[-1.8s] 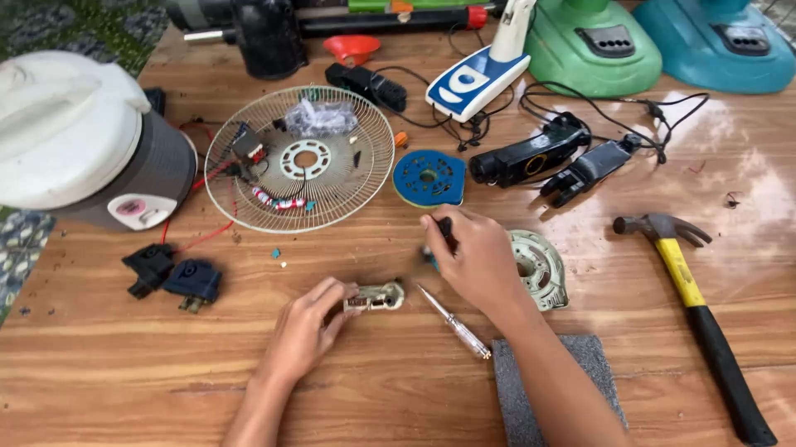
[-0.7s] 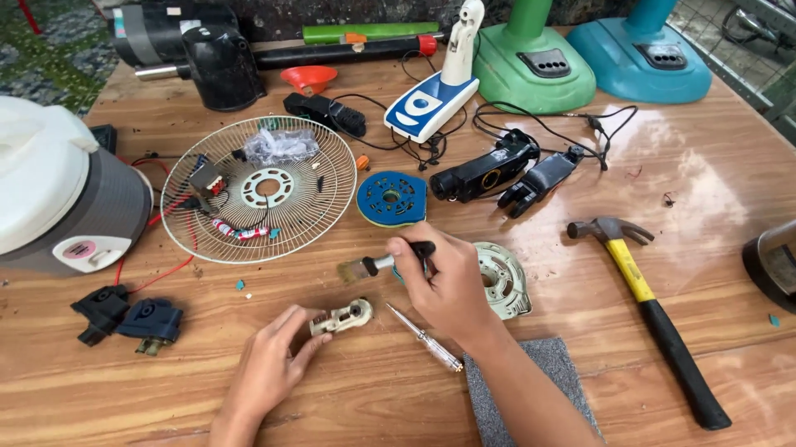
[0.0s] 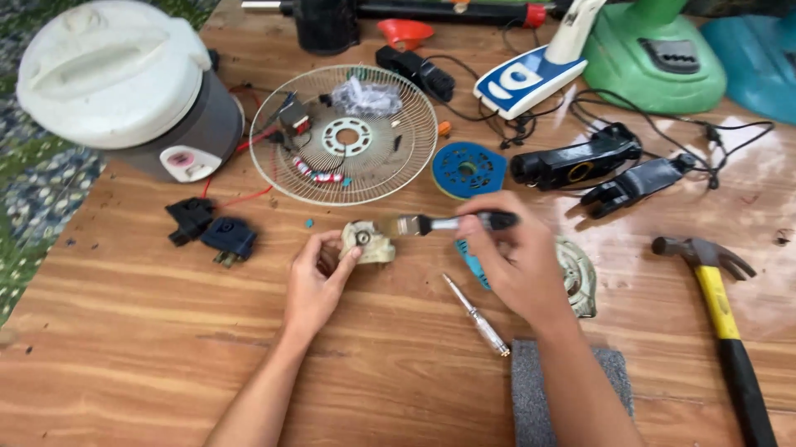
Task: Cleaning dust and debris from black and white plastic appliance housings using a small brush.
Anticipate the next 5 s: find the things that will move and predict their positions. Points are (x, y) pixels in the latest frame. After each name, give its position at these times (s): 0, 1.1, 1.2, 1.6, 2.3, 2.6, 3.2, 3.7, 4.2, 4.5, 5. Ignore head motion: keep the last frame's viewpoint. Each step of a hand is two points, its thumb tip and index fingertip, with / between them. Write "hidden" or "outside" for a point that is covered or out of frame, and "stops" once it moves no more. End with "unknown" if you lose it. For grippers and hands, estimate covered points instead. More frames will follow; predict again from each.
off-white plastic gearbox housing: (368, 243) (378, 249) (378, 248) (380, 249) (370, 249) (375, 245) (382, 247) (380, 246) (380, 253) (384, 258) (370, 251)
small paintbrush with black and silver handle: (445, 223) (441, 245) (433, 249) (449, 243) (457, 216) (447, 220) (429, 234) (435, 238) (457, 234) (446, 227) (449, 231)
left hand: (355, 255)/(344, 238) (367, 258)/(357, 237) (368, 259)/(358, 238) (368, 256)/(359, 240) (353, 259)/(347, 238) (354, 252)/(349, 234) (367, 259)/(361, 233) (365, 257)/(360, 233) (372, 270)/(363, 233) (371, 279)/(372, 250) (369, 269)/(362, 256)
right hand: (466, 219)/(459, 213) (447, 232)/(445, 235) (450, 233)/(441, 237) (449, 233)/(445, 236) (447, 220)/(453, 219) (455, 213)/(453, 209) (446, 225)/(441, 226) (448, 224)/(444, 226) (474, 212)/(468, 219) (466, 209)/(452, 216) (480, 216)/(466, 222)

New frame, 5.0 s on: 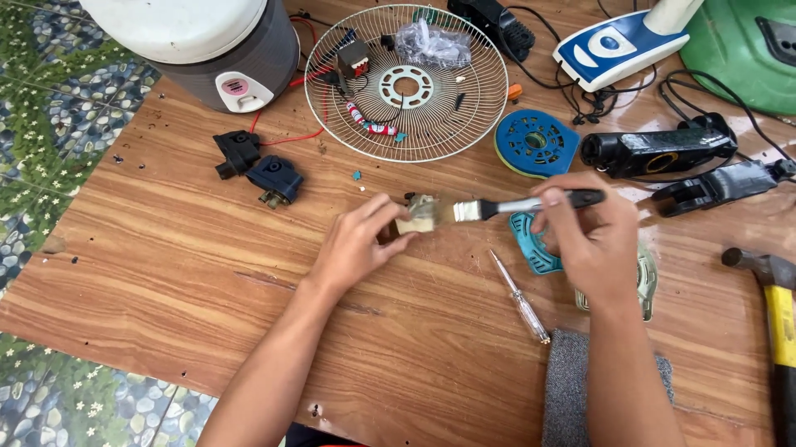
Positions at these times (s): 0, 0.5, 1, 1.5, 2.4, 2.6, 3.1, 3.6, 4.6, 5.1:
small paintbrush with black and silver handle: (516, 205) (508, 192) (514, 187) (500, 192) (532, 190) (511, 193) (501, 189) (503, 187) (521, 191) (519, 193)
left hand: (413, 234)/(408, 220) (404, 219)/(405, 204) (404, 217)/(406, 202) (404, 223)/(407, 205) (394, 221)/(396, 186) (393, 218)/(396, 191) (394, 213)/(398, 192) stops
right hand: (555, 192)/(538, 197) (539, 181)/(524, 183) (543, 175)/(525, 179) (535, 184)/(523, 183) (533, 183)/(538, 179) (522, 183)/(518, 184) (523, 178)/(512, 177) (528, 174)/(516, 178) (542, 173)/(535, 182) (540, 170)/(532, 179)

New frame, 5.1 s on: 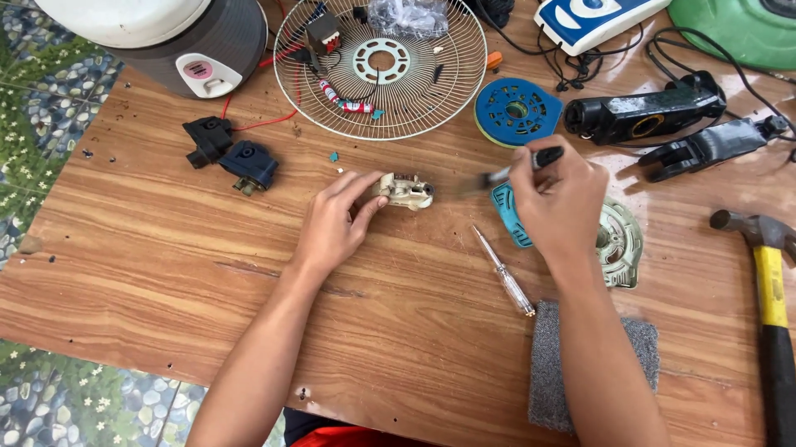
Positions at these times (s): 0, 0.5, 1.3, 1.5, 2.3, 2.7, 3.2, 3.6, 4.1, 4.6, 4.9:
off-white plastic gearbox housing: (405, 191) (401, 190) (390, 190) (393, 190) (396, 186) (396, 185) (389, 182) (378, 171) stops
small paintbrush with black and silver handle: (505, 173) (505, 168) (486, 177) (498, 174) (488, 174) (495, 171) (490, 165) (489, 159) (472, 168) (469, 176) (465, 179)
left hand: (381, 198)/(383, 176) (375, 199)/(376, 178) (372, 199)/(371, 183) (372, 200)/(370, 184) (377, 201)/(369, 205) (377, 200)/(369, 205) (376, 193)/(371, 197) (369, 184)/(368, 187) (367, 181)/(362, 193) (375, 181)/(367, 194) (374, 179)/(367, 193)
right hand: (525, 148)/(517, 158) (527, 146)/(517, 157) (514, 157)/(500, 163) (526, 154)/(510, 160) (515, 156)/(503, 162) (515, 152)/(505, 162) (518, 149)/(504, 154) (517, 149)/(507, 151) (493, 159)/(485, 160) (486, 169)/(481, 173) (488, 171)/(482, 178)

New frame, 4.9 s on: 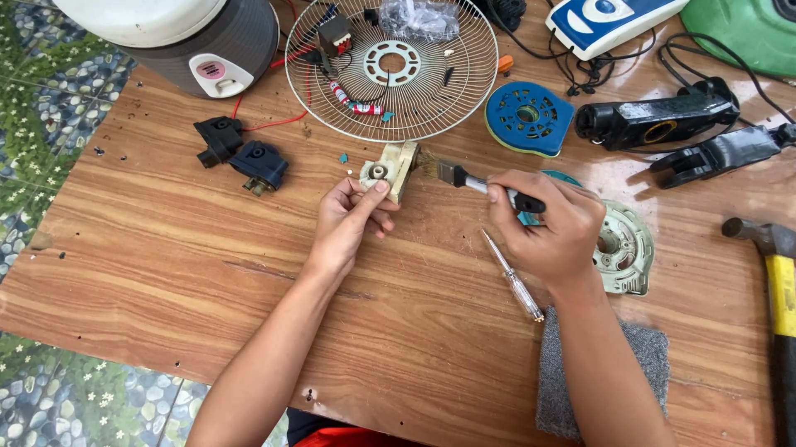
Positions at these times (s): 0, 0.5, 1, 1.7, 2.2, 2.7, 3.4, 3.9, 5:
off-white plastic gearbox housing: (389, 171) (389, 172) (389, 173) (390, 174) (322, 171) (308, 181) (391, 185) (394, 181) (399, 177)
small paintbrush with black and silver handle: (476, 184) (470, 184) (470, 183) (469, 182) (458, 177) (449, 168) (502, 186) (515, 177) (523, 169)
left hand: (384, 182)/(376, 195) (385, 183)/(374, 194) (387, 186)/(375, 195) (387, 186)/(375, 196) (313, 196)/(308, 193) (291, 188)/(294, 184) (380, 197)/(381, 191) (383, 192)/(383, 193) (392, 196)/(391, 191)
right hand: (500, 177)/(494, 183) (487, 181)/(484, 186) (483, 177)/(483, 182) (491, 175)/(486, 182) (448, 178)/(454, 174) (440, 179)/(437, 168) (529, 177)/(527, 170) (542, 171)/(533, 162) (559, 161)/(550, 159)

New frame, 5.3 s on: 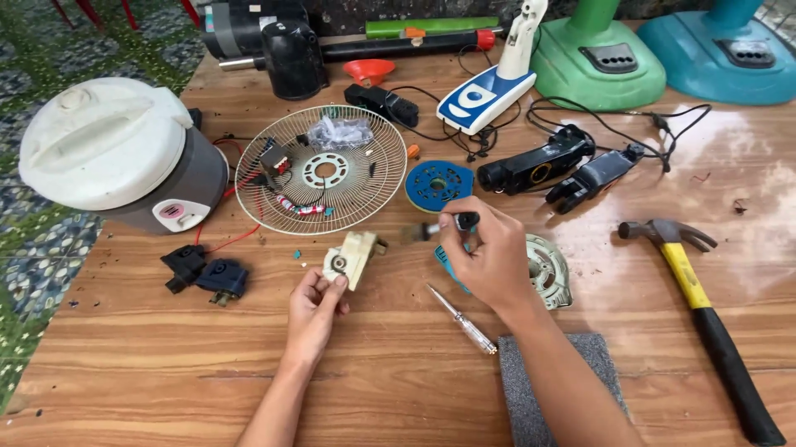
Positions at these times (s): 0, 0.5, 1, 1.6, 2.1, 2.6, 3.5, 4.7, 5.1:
off-white plastic gearbox housing: (351, 258) (353, 274) (361, 280) (352, 262) (345, 263) (351, 270) (351, 265) (361, 261) (355, 264)
small paintbrush with black and silver handle: (435, 228) (443, 224) (445, 230) (427, 234) (416, 226) (414, 231) (396, 233) (407, 232) (394, 249)
left hand: (343, 279)/(342, 275) (359, 296)/(341, 290) (350, 297)/(341, 277) (346, 293)/(330, 279) (342, 282)/(331, 272) (341, 283)/(335, 268) (344, 282)/(339, 264) (359, 279)/(353, 263) (341, 289)/(334, 271)
right hand: (445, 214)/(436, 218) (449, 212)/(439, 215) (462, 211)/(453, 222) (449, 220)/(446, 212) (422, 225)/(413, 223) (423, 229)/(415, 228) (407, 242)/(404, 242) (414, 245)/(410, 235) (398, 244)/(399, 241)

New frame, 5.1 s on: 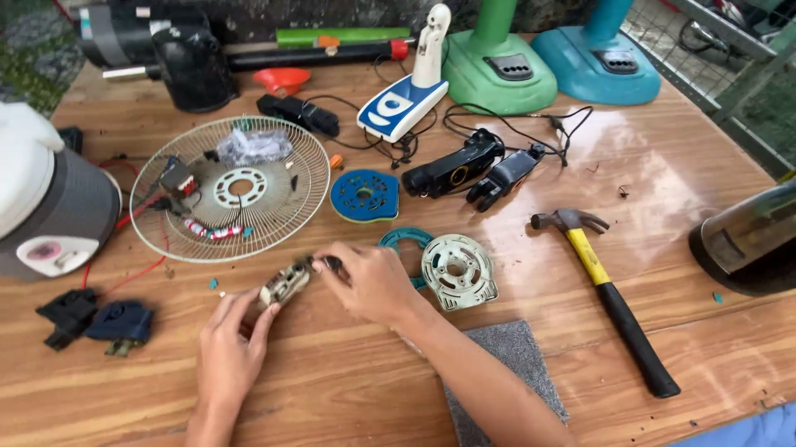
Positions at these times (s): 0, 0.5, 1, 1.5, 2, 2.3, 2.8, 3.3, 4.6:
off-white plastic gearbox housing: (286, 282) (275, 286) (279, 291) (275, 290) (272, 294) (280, 288) (283, 292) stops
small paintbrush with black and silver handle: (323, 263) (329, 231) (309, 269) (321, 226) (297, 252) (306, 263) (342, 225) (351, 243) (340, 249)
left hand: (272, 311)/(262, 293) (268, 309)/(253, 294) (268, 311)/(253, 304) (266, 310)/(251, 303) (263, 313)/(248, 307) (272, 310)/(257, 306) (276, 313)/(266, 303) (278, 316)/(271, 298) (270, 315)/(269, 294)
right hand: (327, 257)/(327, 254) (338, 251)/(339, 241) (315, 267)/(316, 259) (324, 259)/(329, 251) (317, 264)/(321, 254) (320, 266)/(318, 257) (361, 227)/(358, 212) (353, 230)/(349, 232) (350, 234)/(346, 238)

